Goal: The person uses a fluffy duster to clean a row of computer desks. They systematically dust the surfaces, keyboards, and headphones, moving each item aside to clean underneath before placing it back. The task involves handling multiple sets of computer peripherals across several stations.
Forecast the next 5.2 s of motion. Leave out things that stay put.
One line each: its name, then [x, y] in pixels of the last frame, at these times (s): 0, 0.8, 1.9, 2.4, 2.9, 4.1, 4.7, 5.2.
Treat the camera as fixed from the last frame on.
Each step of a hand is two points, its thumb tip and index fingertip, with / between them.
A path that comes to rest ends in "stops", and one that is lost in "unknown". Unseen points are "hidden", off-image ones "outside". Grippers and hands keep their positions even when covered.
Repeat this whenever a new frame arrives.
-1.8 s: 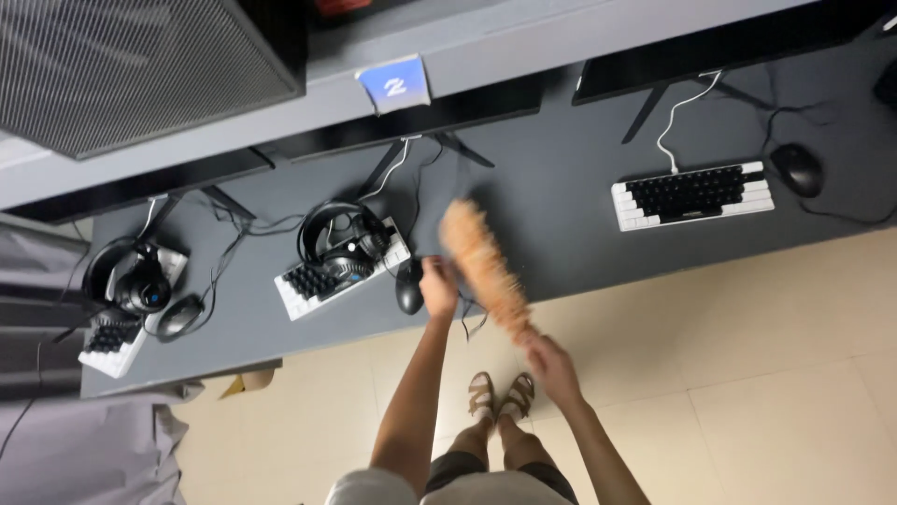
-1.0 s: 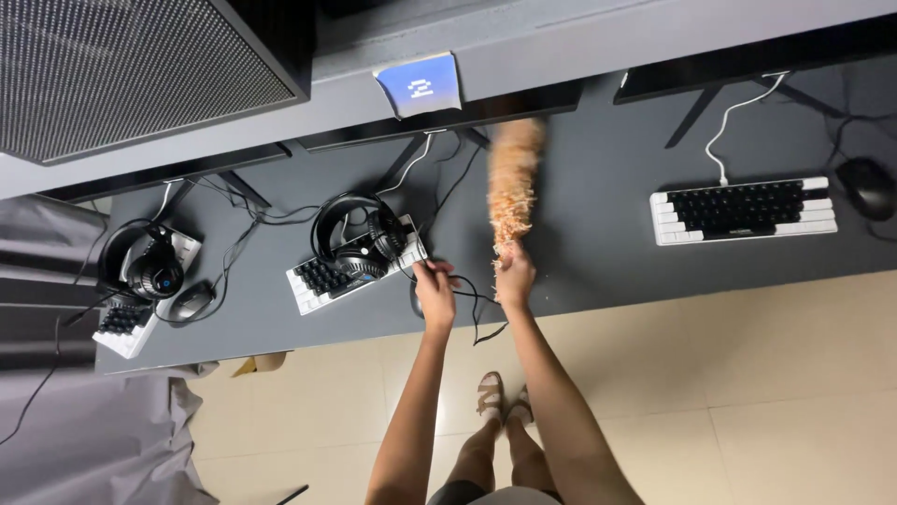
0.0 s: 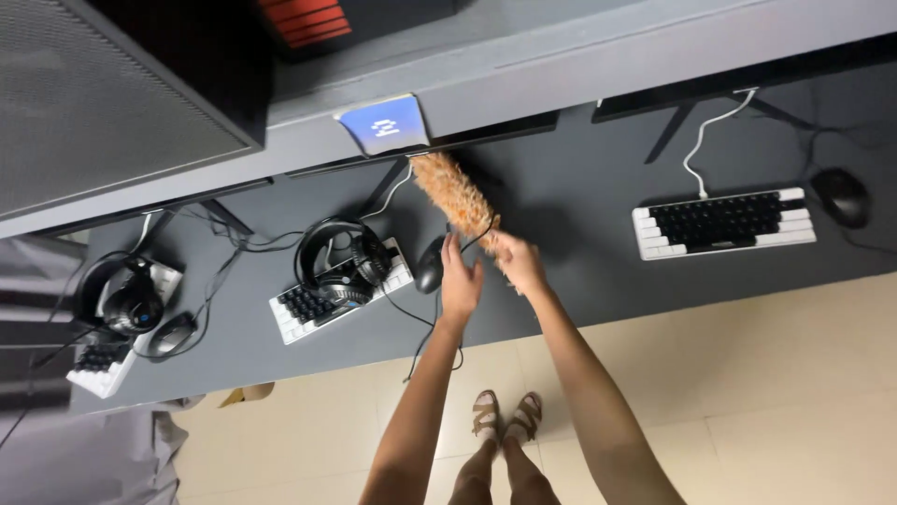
orange fluffy duster: [457, 201] [529, 221] [463, 201] [512, 178] [512, 188] [808, 277] [782, 259] [831, 260]
black wired mouse: [430, 267] [426, 277] hidden [415, 300] [422, 294] [423, 305] stops
black and white keyboard: [723, 223] [723, 223] [723, 223] [723, 223] [723, 223] [723, 223] [756, 229] [737, 230]
left hand: [477, 260]/[453, 234] [465, 266]/[457, 248] [432, 252]/[424, 250] [444, 248]/[439, 247] [481, 251]/[459, 230] [649, 301]/[642, 268] [691, 274]/[670, 214] [675, 270]/[664, 213]
right hand: [502, 256]/[496, 233] [564, 283]/[563, 268] [496, 250]/[491, 232] [510, 225]/[506, 204] [556, 241]/[546, 221] [784, 361]/[790, 346] [831, 370]/[832, 337] [812, 362]/[827, 332]

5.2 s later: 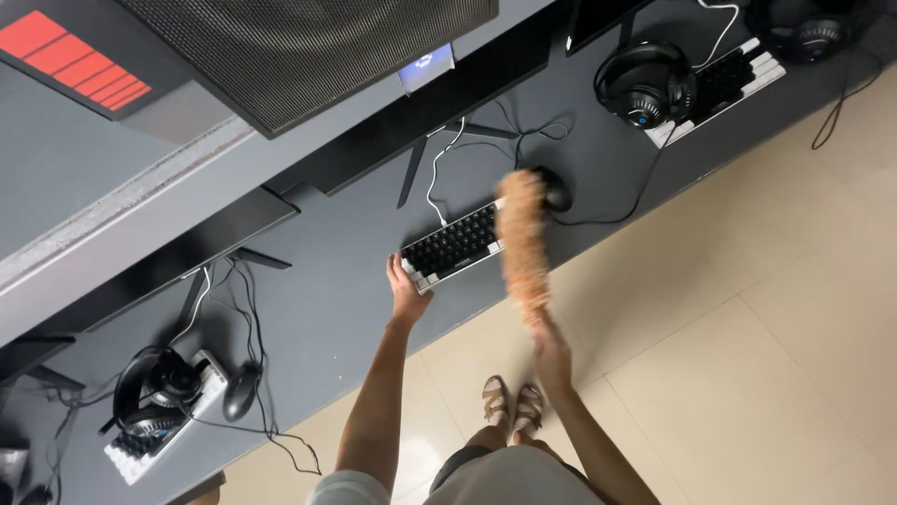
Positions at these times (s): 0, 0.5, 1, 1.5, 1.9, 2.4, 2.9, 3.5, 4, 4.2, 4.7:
orange fluffy duster: [524, 247] [549, 244] [553, 241] [468, 292] [438, 339] [407, 330] [409, 200] [317, 268] [427, 187] [393, 213] [449, 188]
black and white keyboard: [455, 244] [469, 241] [463, 242] [396, 230] [362, 236] [405, 245] [451, 278] [434, 269] [416, 278] stops
left hand: [430, 290]/[398, 250] [438, 297]/[414, 249] [423, 282]/[451, 283] [380, 296]/[395, 278] [360, 301]/[373, 281] [385, 328]/[369, 288] [400, 351]/[386, 312] [393, 347]/[377, 311] [385, 340]/[365, 314] [383, 338]/[363, 313] [383, 342]/[368, 305]
right hand: [537, 333]/[537, 307] [577, 337]/[580, 310] [550, 323]/[553, 303] [526, 357]/[513, 332] [494, 390]/[488, 371] [473, 342]/[450, 331] [420, 278]/[417, 265] [396, 270]/[395, 264] [465, 237]/[467, 231] [474, 255]/[470, 239] [499, 231]/[496, 219]

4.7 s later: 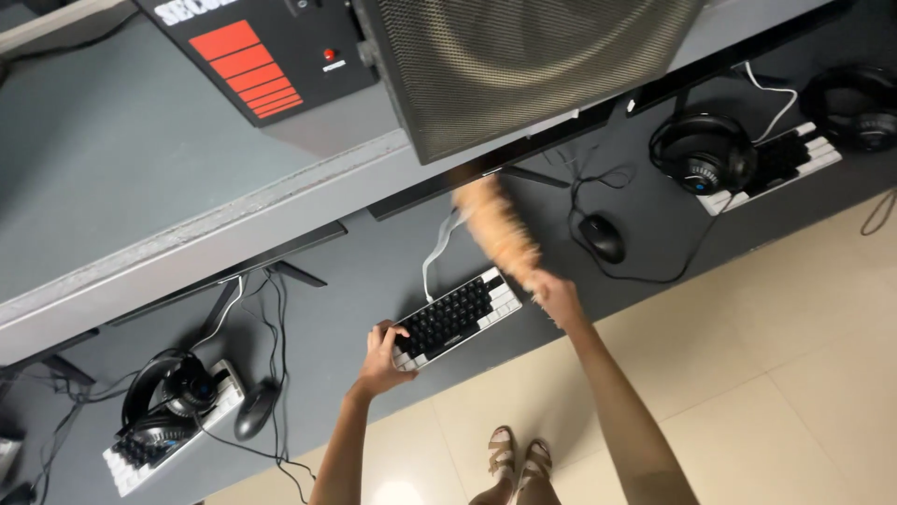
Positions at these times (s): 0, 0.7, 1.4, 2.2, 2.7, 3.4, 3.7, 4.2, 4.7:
orange fluffy duster: [498, 229] [544, 202] [626, 233] [678, 245] [664, 259] [567, 275] [512, 241] [570, 219] [633, 212]
black wired mouse: [603, 237] [603, 237] [608, 236] [613, 234] [596, 256] [538, 290] [547, 291] [548, 300] [541, 297]
left hand: [414, 376]/[405, 335] [454, 341]/[434, 301] [578, 289]/[577, 280] [636, 253]/[590, 227] [613, 266]/[593, 245] [562, 304]/[530, 296] [570, 311]/[533, 289] [564, 320]/[532, 295] [558, 317]/[522, 296]
right hand: [543, 277]/[540, 265] [547, 252]/[550, 236] [671, 309]/[669, 294] [754, 295]/[735, 288] [761, 297]/[743, 284] [643, 302]/[631, 289] [583, 272]/[569, 261] [608, 286]/[602, 267] [662, 276]/[661, 257]

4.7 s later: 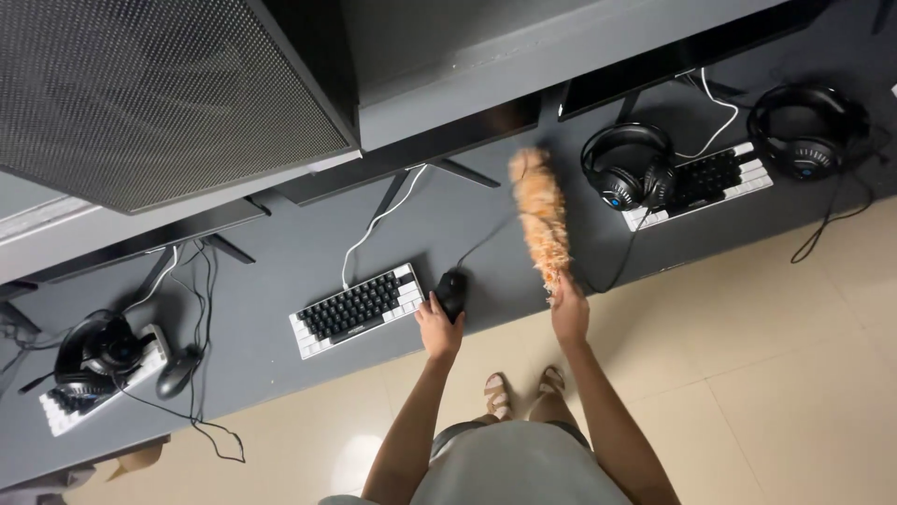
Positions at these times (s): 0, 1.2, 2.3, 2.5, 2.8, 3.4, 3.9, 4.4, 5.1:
orange fluffy duster: [541, 220] [570, 239] [748, 159] [714, 169] [718, 150] [532, 243] [569, 228] [587, 242] [523, 213]
black wired mouse: [450, 293] [469, 291] [469, 291] [469, 291] [469, 291] [469, 291] [469, 291] [469, 291] [448, 298]
black headphones with microphone: [629, 167] [623, 166] [652, 150] [654, 147] [606, 175] [390, 277] [379, 271] stops
left hand: [462, 314]/[429, 291] [624, 201]/[612, 164] [663, 202]/[665, 165] [663, 202]/[666, 165] [627, 227]/[610, 198] [427, 301]/[389, 297] [468, 318]/[460, 314] [538, 260]/[527, 224] [481, 256]/[469, 241]
right hand: [560, 286]/[561, 268] [638, 292]/[629, 271] [822, 237]/[816, 218] [806, 243]/[793, 224] [769, 236]/[760, 220] [602, 295]/[596, 281] [611, 298]/[607, 286] [630, 317]/[628, 304] [564, 270]/[560, 256]

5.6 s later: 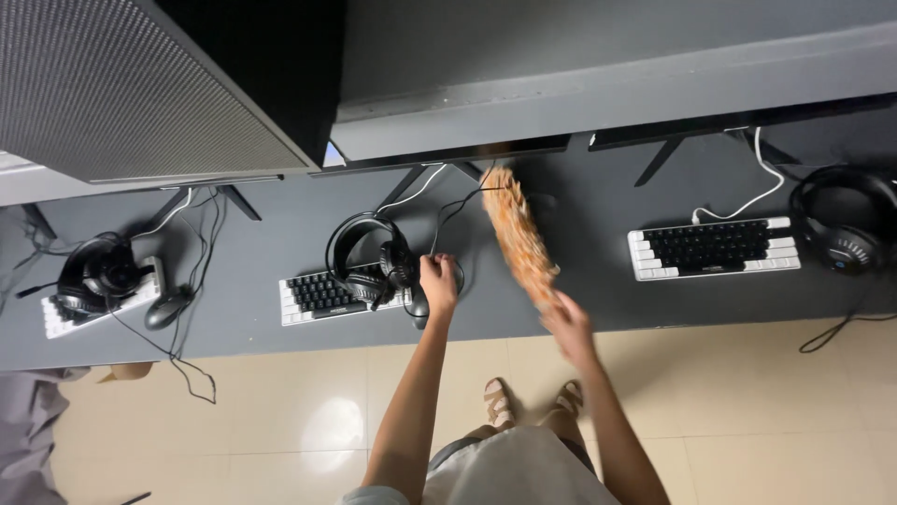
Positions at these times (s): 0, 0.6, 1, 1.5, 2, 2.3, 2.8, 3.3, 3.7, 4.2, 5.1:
orange fluffy duster: [520, 238] [596, 282] [618, 280] [607, 259] [524, 212] [553, 193] [497, 194] [473, 211] [470, 201] [573, 246] [738, 304]
left hand: [444, 254]/[442, 261] [503, 249]/[493, 227] [576, 234]/[571, 204] [570, 235]/[564, 223] [476, 238]/[476, 237] [471, 250]/[474, 247] [493, 255]/[494, 251] [504, 254]/[504, 246] [504, 259]/[503, 251] [542, 290]/[531, 262] [664, 300]/[657, 239]
right hand: [549, 305]/[550, 291] [635, 362]/[629, 346] [638, 371]/[635, 356] [621, 341]/[623, 327] [532, 257]/[530, 245] [534, 235]/[535, 222] [558, 234]/[554, 220] [535, 244]/[525, 240] [507, 236]/[503, 232] [599, 321]/[601, 305] [799, 393]/[796, 371]

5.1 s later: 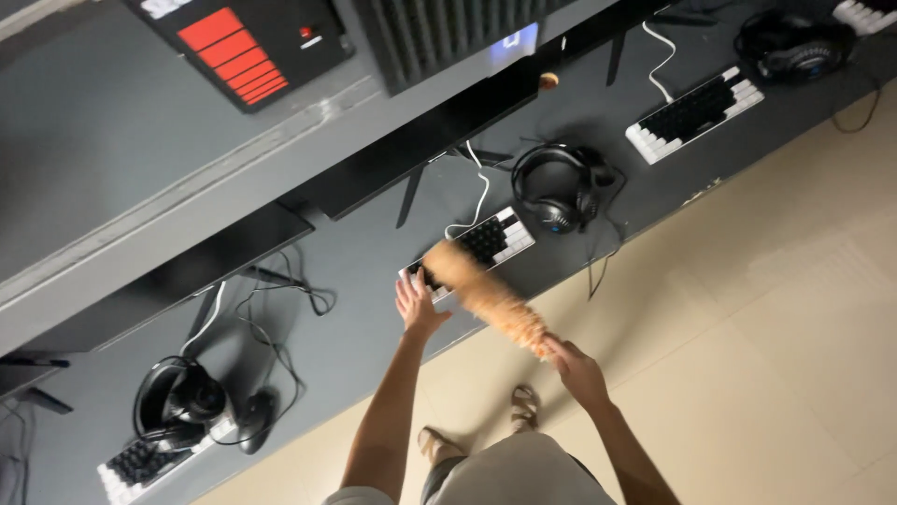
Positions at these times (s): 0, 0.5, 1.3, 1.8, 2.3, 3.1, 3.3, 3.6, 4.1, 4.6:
orange fluffy duster: [486, 299] [543, 265] [505, 217] [461, 310] [456, 304] [420, 273] [434, 202] [427, 204] [403, 210] [443, 206]
black and white keyboard: [468, 255] [478, 253] [448, 236] [386, 263] [365, 261] [398, 288] [402, 291] [401, 296] [405, 307] [406, 306]
left hand: [450, 314]/[418, 268] [449, 307]/[422, 258] [427, 296]/[457, 285] [386, 325]/[395, 311] [383, 330]/[360, 305] [398, 360]/[357, 325] [395, 365]/[359, 324] [389, 362]/[353, 320] [384, 368]/[359, 318] [381, 366]/[358, 313]
right hand: [554, 352]/[549, 334] [583, 335]/[582, 315] [526, 310]/[520, 301] [526, 366]/[516, 347] [524, 355]/[514, 343] [481, 282]/[466, 271] [462, 255]/[455, 253] [446, 241]/[440, 229] [449, 225]/[441, 214] [481, 241]/[474, 236]

